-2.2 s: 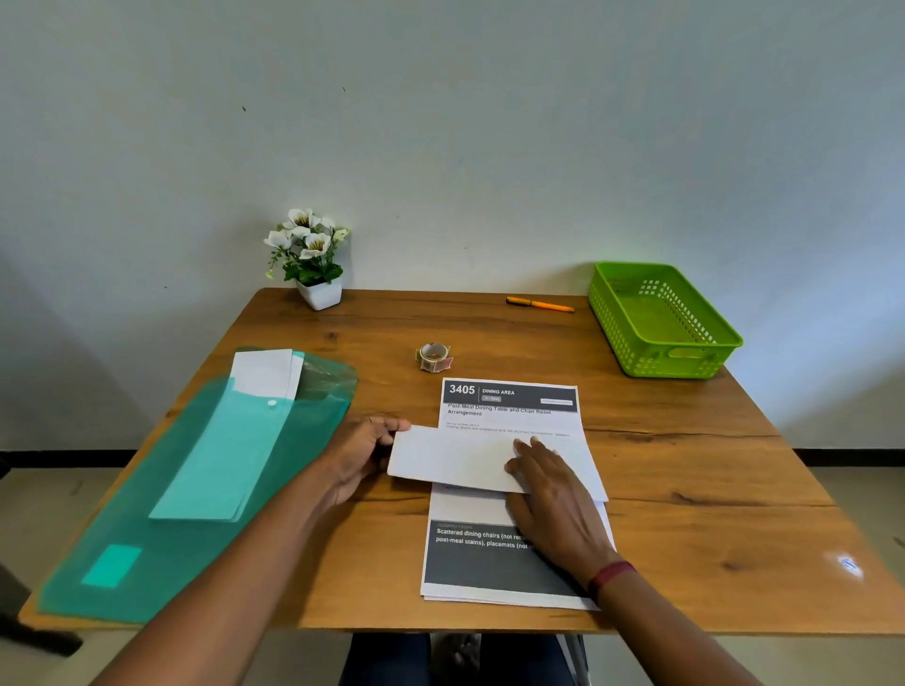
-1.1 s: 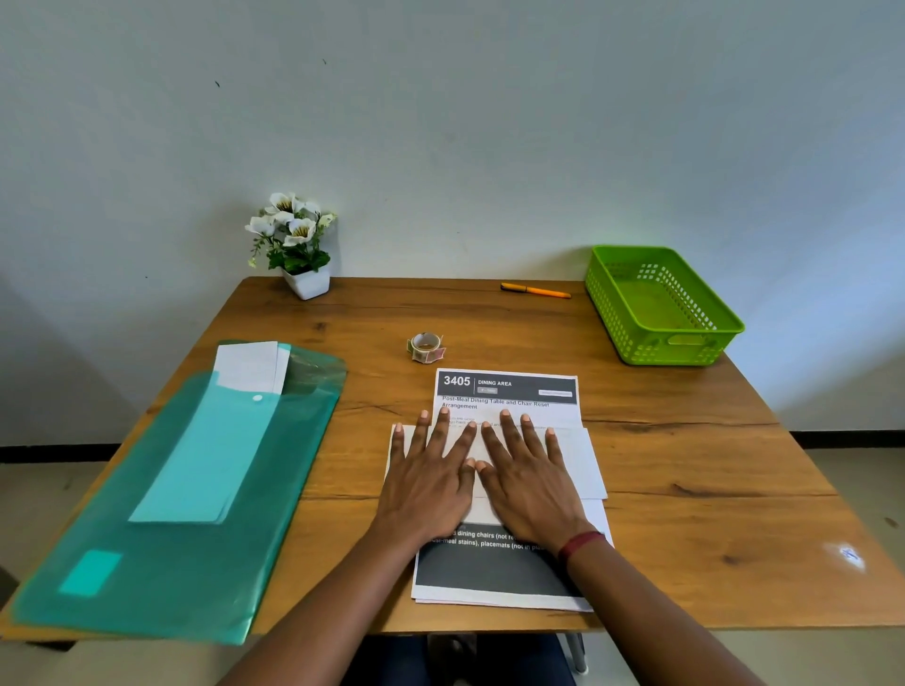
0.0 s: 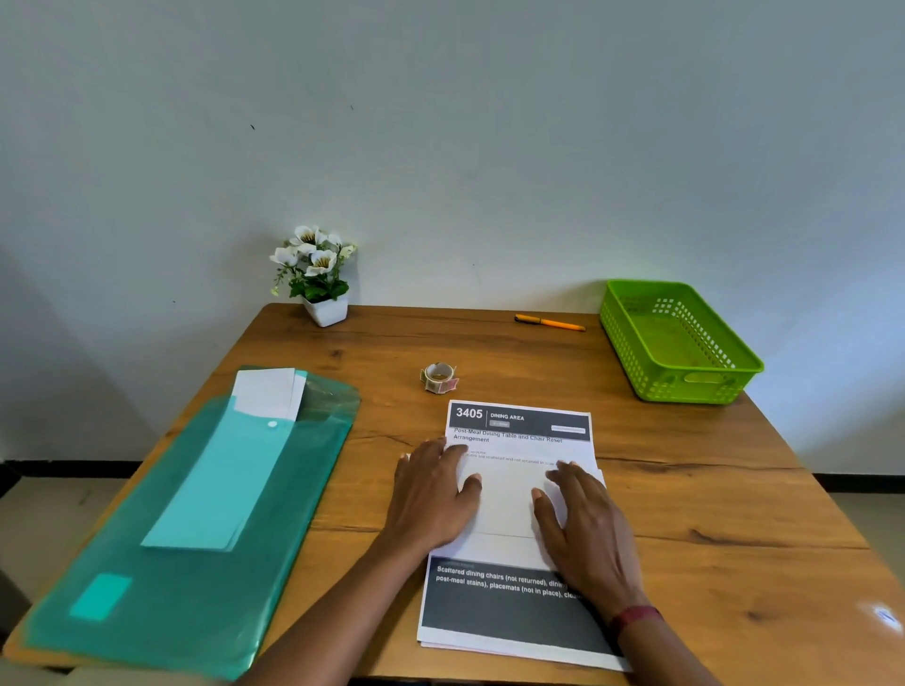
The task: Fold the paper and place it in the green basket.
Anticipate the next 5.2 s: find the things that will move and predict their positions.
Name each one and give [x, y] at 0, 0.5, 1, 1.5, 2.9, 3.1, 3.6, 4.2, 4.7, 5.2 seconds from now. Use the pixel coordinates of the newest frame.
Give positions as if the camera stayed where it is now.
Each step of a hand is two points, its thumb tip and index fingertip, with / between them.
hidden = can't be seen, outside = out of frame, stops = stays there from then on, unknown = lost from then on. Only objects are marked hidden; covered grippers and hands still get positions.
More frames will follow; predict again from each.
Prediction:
tape roll with stamps: [438, 378] [450, 372] [468, 366] [509, 472] [531, 484] [532, 484] [533, 487] [526, 480] [442, 379] [426, 374]
small teal stamp: hidden hidden hidden [520, 462] hidden hidden [544, 489] [557, 483] [549, 487] [559, 480]
left hand: [473, 465]/[464, 435] [453, 382]/[447, 372] [474, 383]/[468, 374] [528, 476]/[524, 471] [530, 490]/[530, 471] [528, 489]/[526, 476] [516, 486]/[519, 480] [514, 482]/[513, 478] [445, 388]/[438, 378] [422, 388]/[424, 362]
right hand: [539, 493]/[548, 477] [542, 502]/[549, 513] [537, 504]/[544, 511] [557, 491]/[548, 472] [551, 493]/[556, 494] [552, 494]/[558, 496] [554, 495]/[559, 495] [562, 487]/[567, 483] [560, 494]/[562, 486] [571, 490]/[573, 478]

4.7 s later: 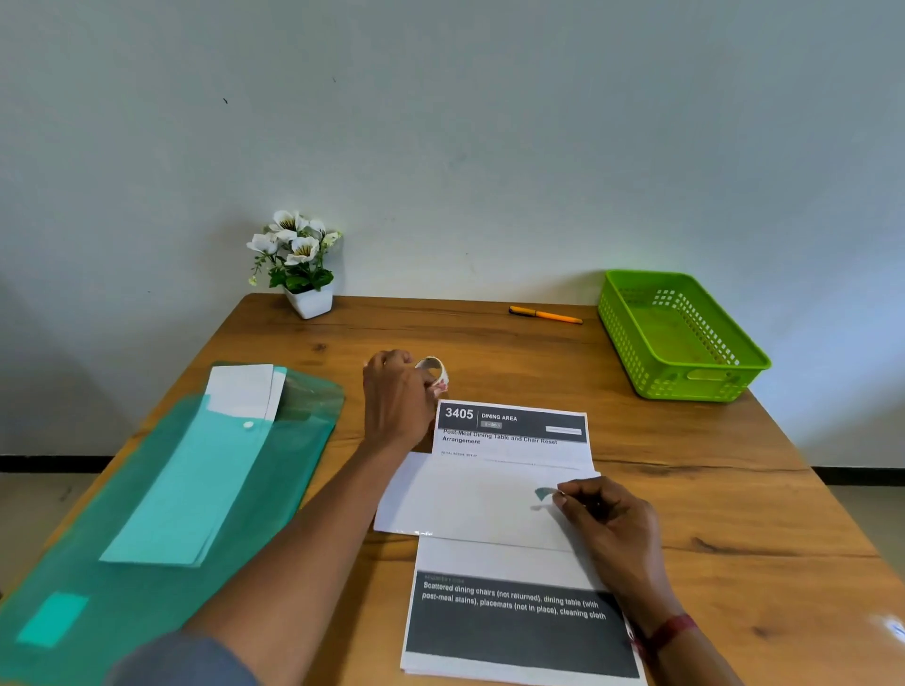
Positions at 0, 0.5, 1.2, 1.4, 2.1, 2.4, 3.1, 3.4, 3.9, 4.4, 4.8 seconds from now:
tape roll with stamps: [431, 376] [415, 372] stops
small teal stamp: [544, 494] [554, 485] [597, 481] [591, 485] stops
left hand: [435, 386]/[427, 375] [410, 385]/[413, 357] [576, 507]/[579, 492] [574, 510]/[577, 498] [568, 516]/[579, 481] [569, 518]/[581, 479] [565, 526]/[586, 478] [569, 521]/[590, 483] [573, 523]/[589, 490] stops
right hand: [557, 501]/[559, 492] [568, 497]/[570, 484] [611, 469]/[603, 470] [598, 471]/[591, 472] [600, 472]/[590, 477] [600, 472]/[590, 477] [602, 472]/[592, 467] [615, 496]/[597, 483] [616, 519]/[602, 509] [619, 516]/[612, 518] [614, 519]/[603, 520]

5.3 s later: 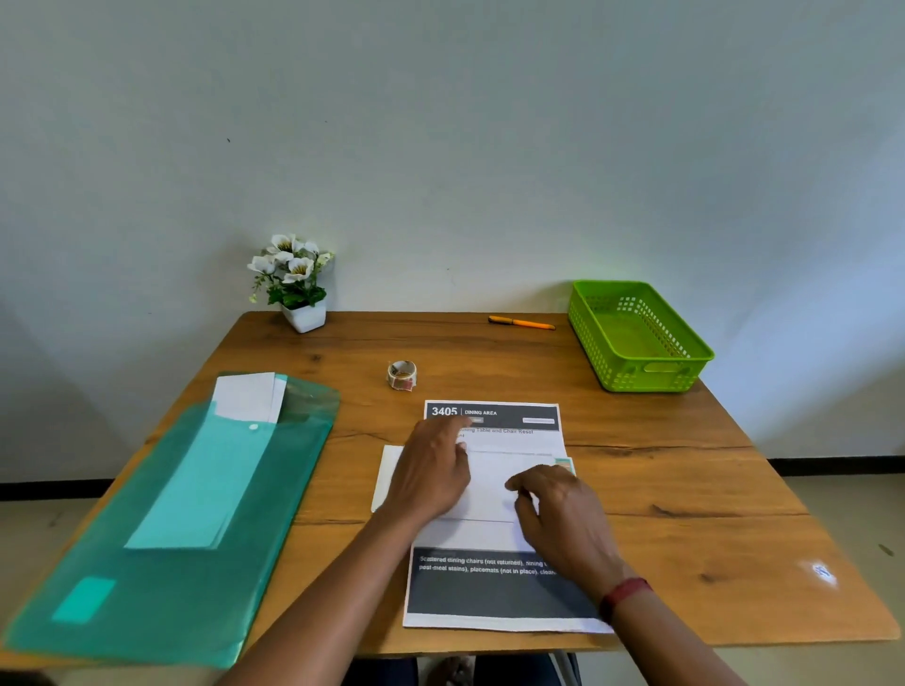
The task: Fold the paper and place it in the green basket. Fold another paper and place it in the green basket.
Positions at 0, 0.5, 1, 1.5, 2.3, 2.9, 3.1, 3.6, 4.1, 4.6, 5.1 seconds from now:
white envelope: [478, 484] [478, 485] [482, 469] [520, 418] [649, 318] [638, 336] [640, 344] stops
small teal stamp: [564, 465] [564, 465] [554, 457] [553, 356] [614, 270] hidden hidden hidden hidden hidden hidden
printed sheet 3405: [495, 521] [495, 521] [495, 521] [495, 521] [495, 521] [495, 521] [495, 521] [495, 521] [495, 521] [497, 490] [496, 489]
left hand: [457, 442]/[463, 418] [412, 438]/[395, 441] [426, 434]/[414, 433] [468, 417]/[462, 423] [641, 360]/[620, 348] [647, 351]/[617, 335] [639, 346]/[615, 329] [583, 392]/[572, 365] [433, 454]/[435, 436] [462, 463]/[430, 390] [464, 462]/[429, 385]
right hand: [519, 497]/[505, 486] [456, 525]/[454, 507] [474, 516]/[473, 504] [529, 464]/[520, 471] [689, 344]/[687, 354] [674, 341]/[686, 360] [683, 336]/[692, 361] [600, 377]/[599, 370] [517, 469]/[517, 451] [522, 460]/[532, 396] [521, 458]/[517, 389]

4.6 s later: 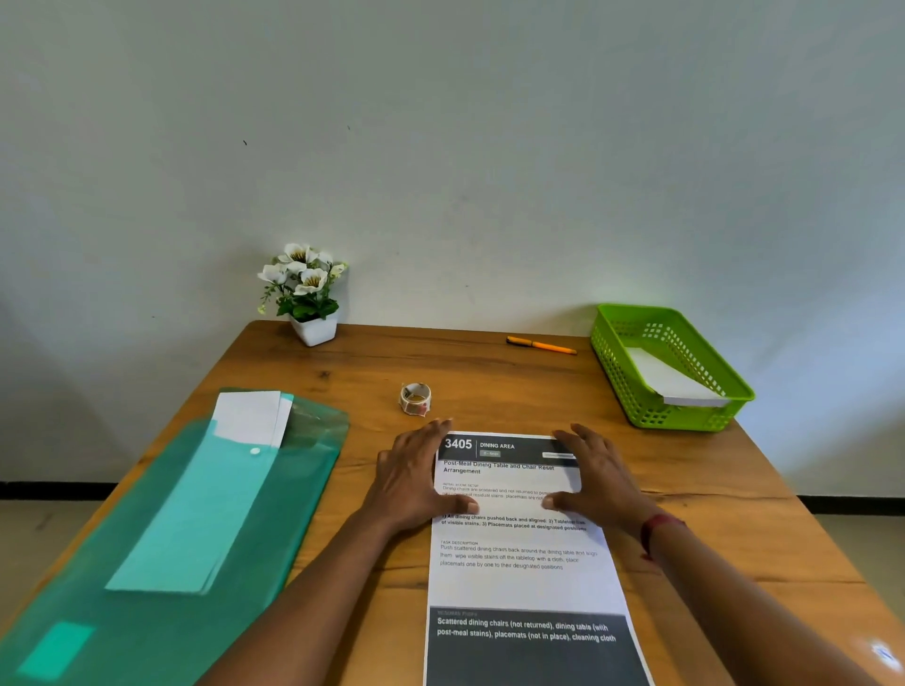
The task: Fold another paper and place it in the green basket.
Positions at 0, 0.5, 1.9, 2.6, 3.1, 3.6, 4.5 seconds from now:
printed sheet 3405: [520, 540] [517, 539] [508, 554] [507, 562] [515, 557] [516, 558] [513, 537]
left hand: [480, 504]/[447, 418] [483, 504]/[446, 414] [482, 519]/[482, 482] [496, 527]/[468, 467] [481, 512]/[464, 464] [489, 520]/[469, 448] [445, 495]/[450, 483]
right hand: [544, 501]/[556, 430] [542, 499]/[540, 422] [531, 520]/[530, 484] [522, 525]/[543, 474] [546, 514]/[553, 478] [543, 515]/[549, 465] [563, 493]/[566, 487]

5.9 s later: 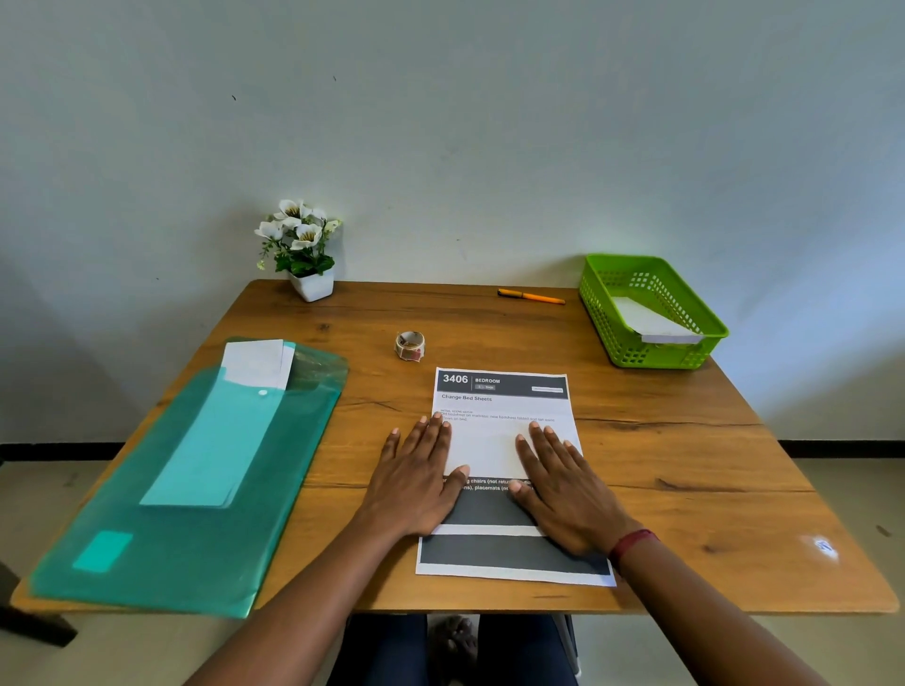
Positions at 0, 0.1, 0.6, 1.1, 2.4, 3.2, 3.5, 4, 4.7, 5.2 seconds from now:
printed sheet 3405: [496, 477] [496, 478] [503, 470] [500, 471] [492, 459] [488, 457] [482, 468] [490, 474] [483, 454] [483, 454]
printed sheet 3406: [503, 424] [503, 424] [503, 424] [509, 406] [508, 479] [507, 476] [499, 469] [434, 373] stops
left hand: [464, 463]/[445, 417] [465, 463]/[445, 417] [470, 471]/[456, 399] [453, 461]/[445, 404] [469, 479]/[460, 432] [477, 480]/[465, 433] [476, 484]/[460, 436] [476, 481]/[459, 430] [450, 459]/[424, 406] [253, 424]/[222, 390]
right hand: [517, 483]/[523, 432] [521, 481]/[527, 432] [519, 473]/[525, 416] [530, 460]/[533, 416] [508, 488]/[513, 438] [486, 480]/[497, 432] [484, 483]/[491, 436] [507, 480]/[513, 432] [514, 468]/[518, 423] [402, 461]/[394, 451]

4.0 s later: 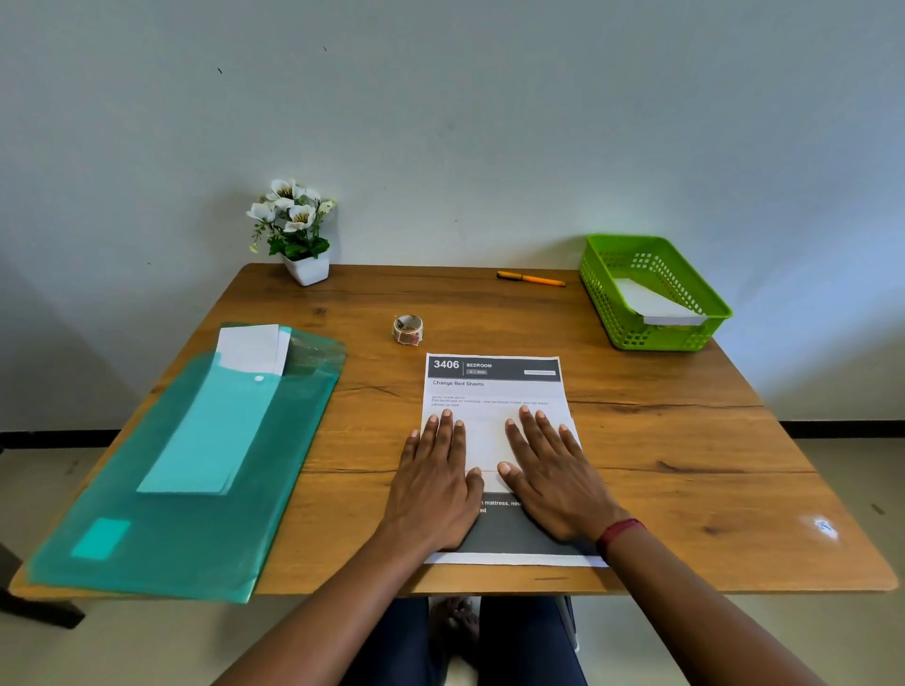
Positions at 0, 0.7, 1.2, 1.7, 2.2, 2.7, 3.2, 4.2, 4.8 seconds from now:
printed sheet 3405: [489, 458] [482, 438] [482, 438] [482, 438] hidden hidden hidden hidden hidden
white envelope: [216, 409] [216, 409] [216, 409] [216, 409] [221, 409] [224, 410] [230, 413] [226, 409] [213, 323]
left hand: [475, 465]/[458, 414] [449, 444]/[422, 391] [249, 411]/[216, 377] [211, 395]/[178, 381] [217, 392]/[158, 377] [215, 393]/[159, 377] [204, 387]/[154, 372] [210, 391]/[169, 378] [212, 390]/[172, 376]
right hand: [507, 464]/[513, 416] [514, 452]/[517, 407] [401, 446]/[393, 436] [287, 348]/[283, 346] [257, 337]/[268, 331] [243, 339]/[257, 338] [245, 349]/[258, 334] [243, 335]/[249, 333] [249, 239]/[235, 229]

